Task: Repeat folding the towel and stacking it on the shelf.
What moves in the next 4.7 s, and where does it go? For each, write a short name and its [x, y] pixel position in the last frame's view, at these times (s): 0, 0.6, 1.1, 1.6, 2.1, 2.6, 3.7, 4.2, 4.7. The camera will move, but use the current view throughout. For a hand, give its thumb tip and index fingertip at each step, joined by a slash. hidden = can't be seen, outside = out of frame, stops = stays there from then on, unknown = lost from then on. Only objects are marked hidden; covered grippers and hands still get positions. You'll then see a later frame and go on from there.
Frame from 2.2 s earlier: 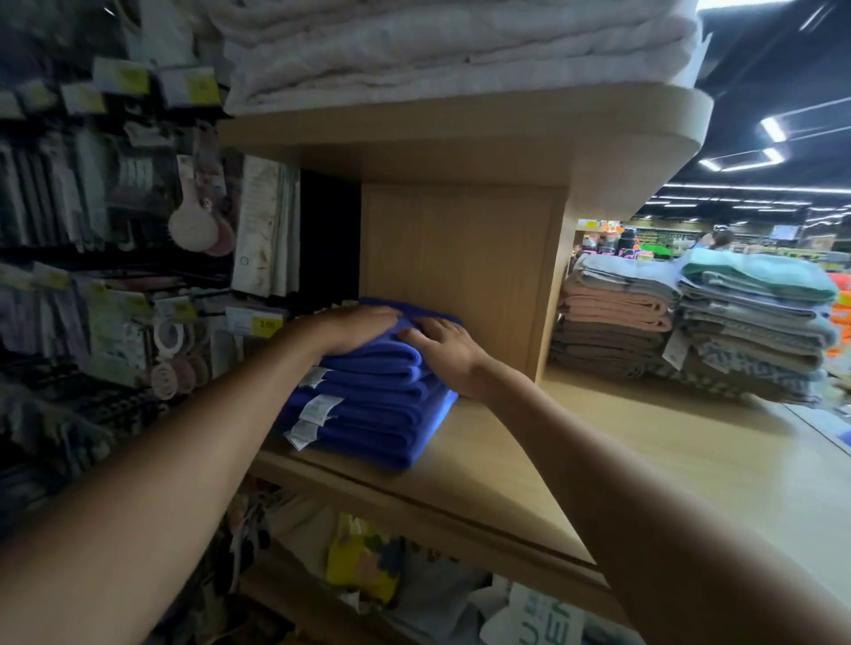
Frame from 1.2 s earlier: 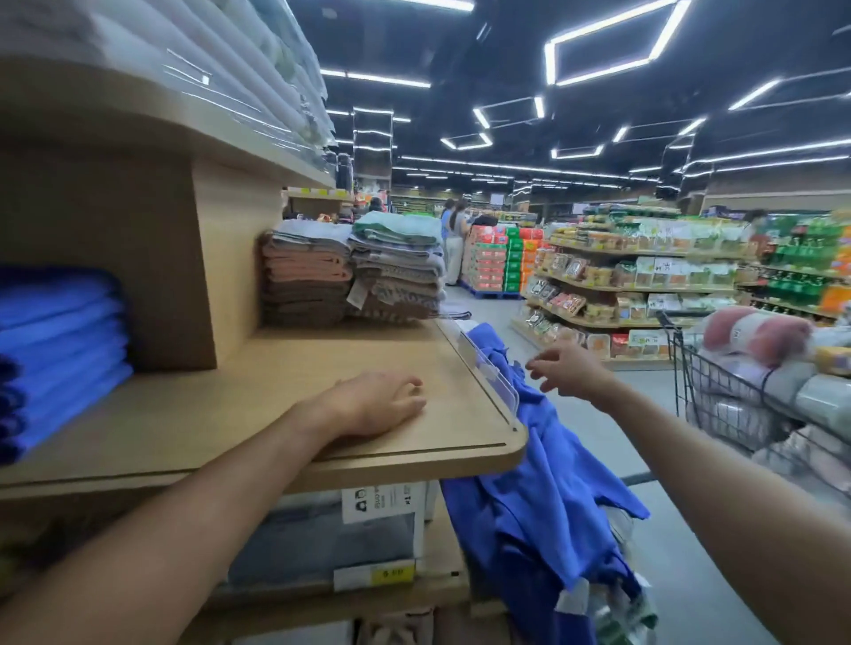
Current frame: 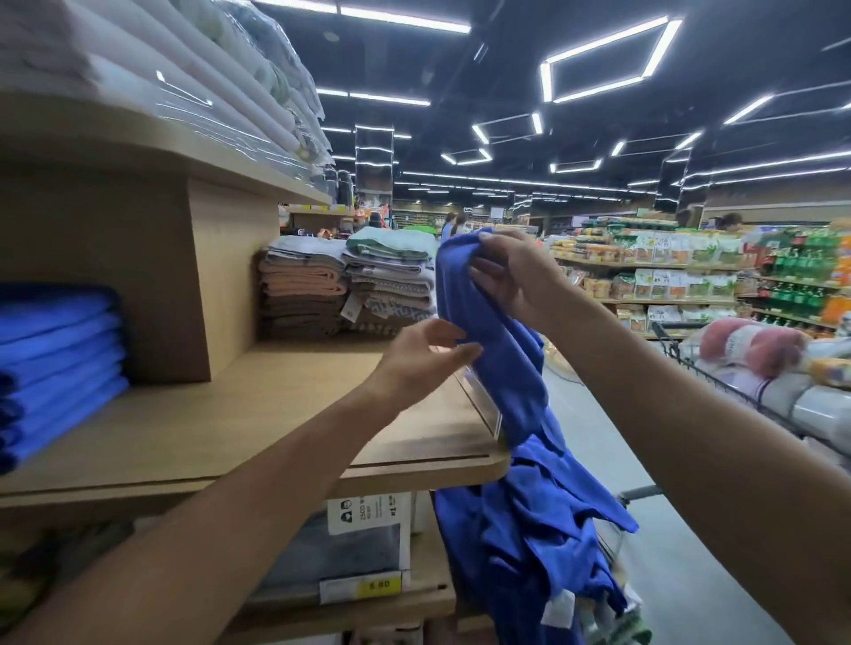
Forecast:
blue towel: [499, 346] [302, 399] [259, 412] [248, 398] [312, 433] [385, 427] [353, 394] [327, 394] [323, 397]
left hand: [487, 347]/[465, 335] [247, 348]/[249, 365] [210, 369]/[235, 377] [235, 367]/[259, 388] [209, 394]/[225, 364] [250, 408]/[268, 380] [352, 346]/[351, 349] [259, 227]/[282, 233] [281, 215]/[290, 207]
right hand: [480, 238]/[482, 237] [451, 410]/[447, 389] [359, 344]/[350, 314] [252, 447]/[250, 437] [433, 388]/[433, 396] [192, 545]/[242, 462] [334, 415]/[355, 423] [335, 412]/[359, 418] [357, 373]/[360, 387]

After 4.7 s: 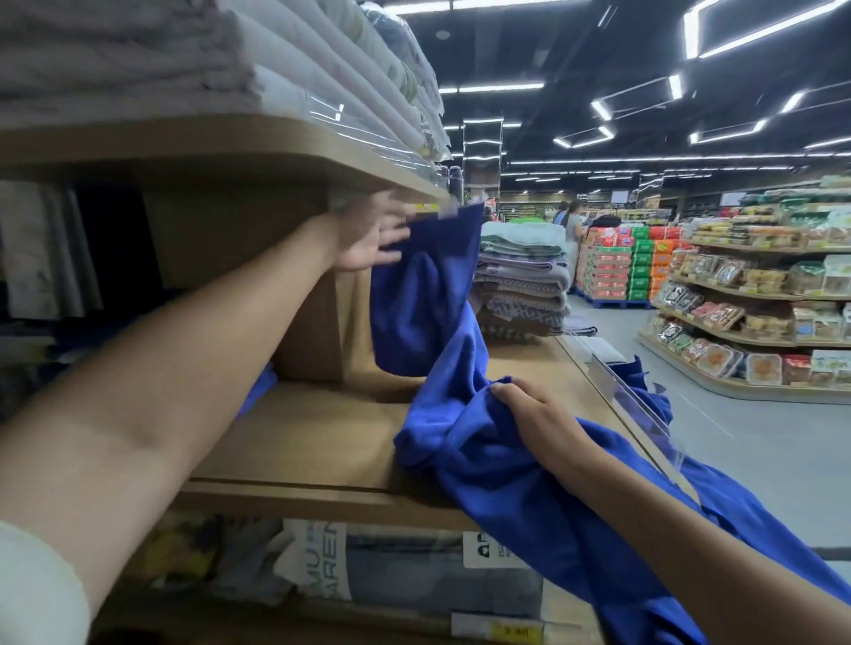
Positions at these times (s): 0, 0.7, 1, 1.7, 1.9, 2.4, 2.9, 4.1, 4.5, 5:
blue towel: [459, 412] [485, 441] [480, 438] [478, 442] [482, 438] [475, 446] [478, 453] [415, 309] [368, 287] [351, 296]
left hand: [412, 214]/[421, 205] [407, 335]/[408, 336] [412, 382]/[401, 394] [435, 335]/[445, 338] [463, 343]/[454, 344] [451, 313]/[449, 329] [464, 359]/[478, 361] outside outside outside
right hand: [493, 386]/[499, 404] [513, 377]/[499, 397] [514, 380]/[501, 400] [486, 403]/[493, 424] [486, 409]/[496, 428] [484, 400]/[498, 422] [479, 387]/[482, 387] [474, 235]/[501, 240] [467, 185]/[463, 245] [483, 329]/[462, 349]

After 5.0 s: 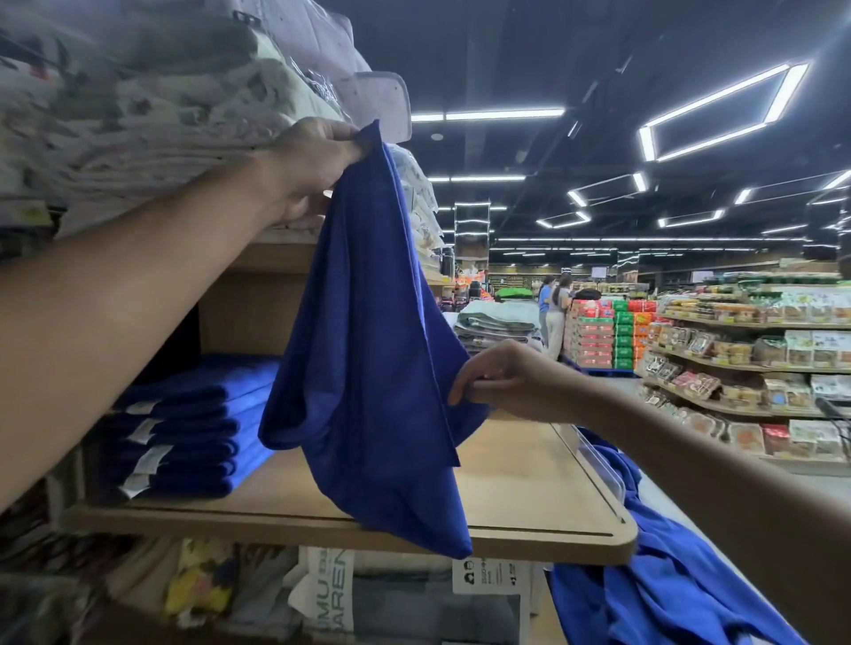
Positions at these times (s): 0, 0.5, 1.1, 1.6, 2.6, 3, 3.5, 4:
blue towel: [375, 366] [390, 358] [399, 438] [437, 540] [438, 505] [425, 504] [413, 507] [427, 505]
left hand: [387, 123]/[388, 152] [345, 122]/[349, 152] [208, 227]/[233, 229] [310, 390]/[315, 404] [348, 429]/[344, 426] [342, 586]/[317, 561] [266, 583]/[271, 580] [360, 448]/[378, 432]
right hand: [465, 390]/[451, 404] [515, 361]/[514, 363] [587, 253]/[586, 271] [558, 393]/[547, 402] [463, 460]/[471, 428] [444, 521]/[442, 480] [444, 521]/[444, 481] [441, 496]/[448, 496]

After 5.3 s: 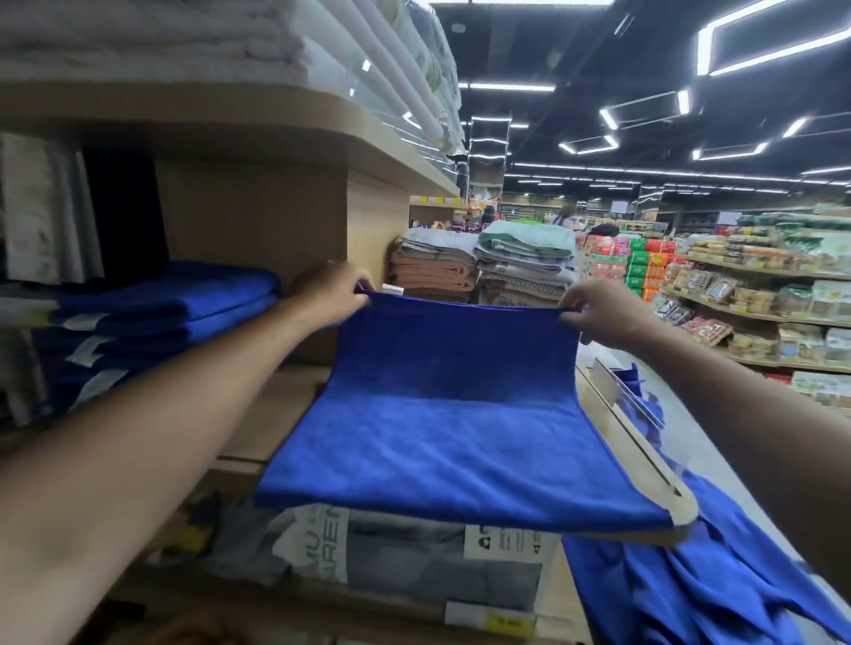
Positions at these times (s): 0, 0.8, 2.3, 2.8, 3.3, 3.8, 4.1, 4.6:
blue towel: [459, 412] [447, 477] [470, 434] [474, 437] [500, 425] [469, 430] [442, 434] [446, 438]
left hand: [365, 298]/[371, 295] [354, 379]/[360, 395] [423, 410]/[421, 380] [421, 412]/[422, 388] [469, 420]/[463, 392] [394, 349]/[410, 356] [367, 362]/[387, 369] [423, 387]/[424, 369]
right hand: [568, 317]/[562, 318] [513, 424]/[504, 425] [532, 414]/[582, 406] [560, 390]/[583, 402] [585, 353]/[583, 367] [451, 320]/[454, 312] [388, 383]/[396, 383] [450, 393]/[461, 386]

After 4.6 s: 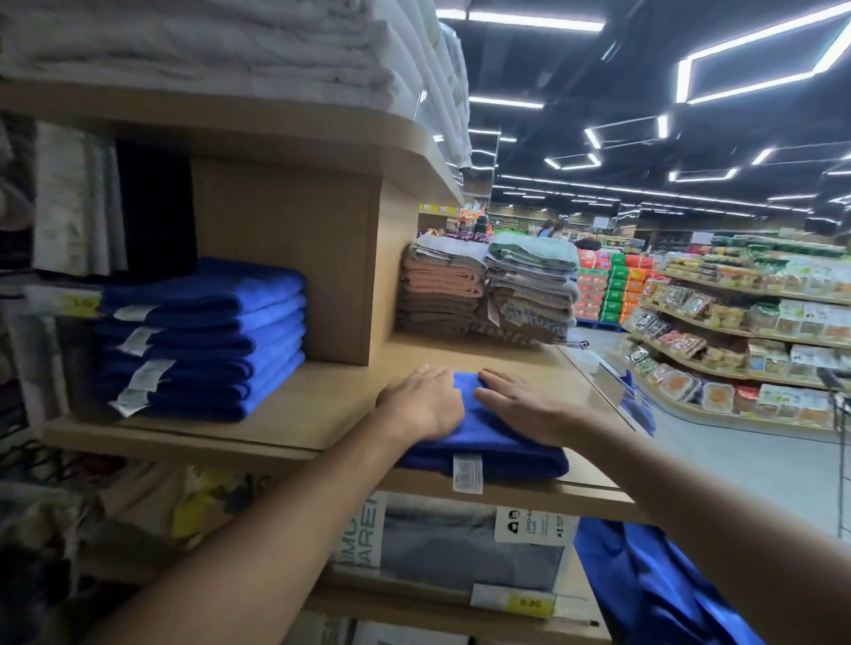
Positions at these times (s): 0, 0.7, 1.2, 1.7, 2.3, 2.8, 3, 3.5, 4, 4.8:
blue towel: [479, 432] [479, 416] [446, 358] [435, 345] [447, 342] stops
blue towel: hidden hidden hidden hidden [731, 544] [692, 555] [695, 540] [717, 496] [687, 442] [512, 413]
left hand: [451, 385]/[446, 370] [521, 415]/[508, 390] [470, 363]/[460, 344] [456, 346]/[451, 339] [558, 460]/[547, 423] [558, 459]/[544, 421] [557, 458]/[544, 422] [563, 460]/[544, 421] [657, 382]/[637, 364] [408, 357]/[427, 390]
right hand: [477, 392]/[483, 386] [542, 413]/[541, 412] [539, 412]/[538, 393] [539, 411]/[538, 390] [741, 368]/[719, 363] [671, 481]/[679, 501] [669, 464]/[677, 483] [697, 414]/[691, 431] [634, 292]/[638, 296] [623, 302]/[616, 310]

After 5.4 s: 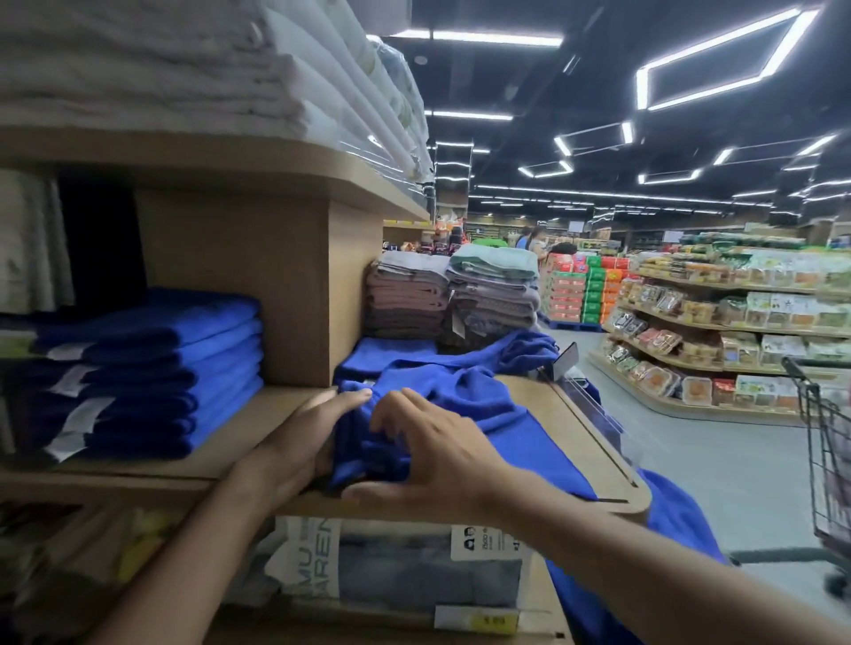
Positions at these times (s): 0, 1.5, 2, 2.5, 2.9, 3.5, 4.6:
blue towel: [459, 406] [459, 414] [462, 421] [459, 419] [461, 435] [461, 435] [415, 339]
left hand: [371, 394]/[383, 401] [388, 342]/[395, 317] [467, 388]/[465, 382] [457, 338]/[458, 340] [459, 389]/[458, 413] [464, 414]/[460, 433] [291, 95]/[286, 139]
right hand: [350, 492]/[380, 439] [456, 426]/[480, 463] [447, 443]/[488, 461] [468, 420]/[453, 427] [473, 417]/[476, 417] [467, 416]/[473, 421] [604, 331]/[597, 328]

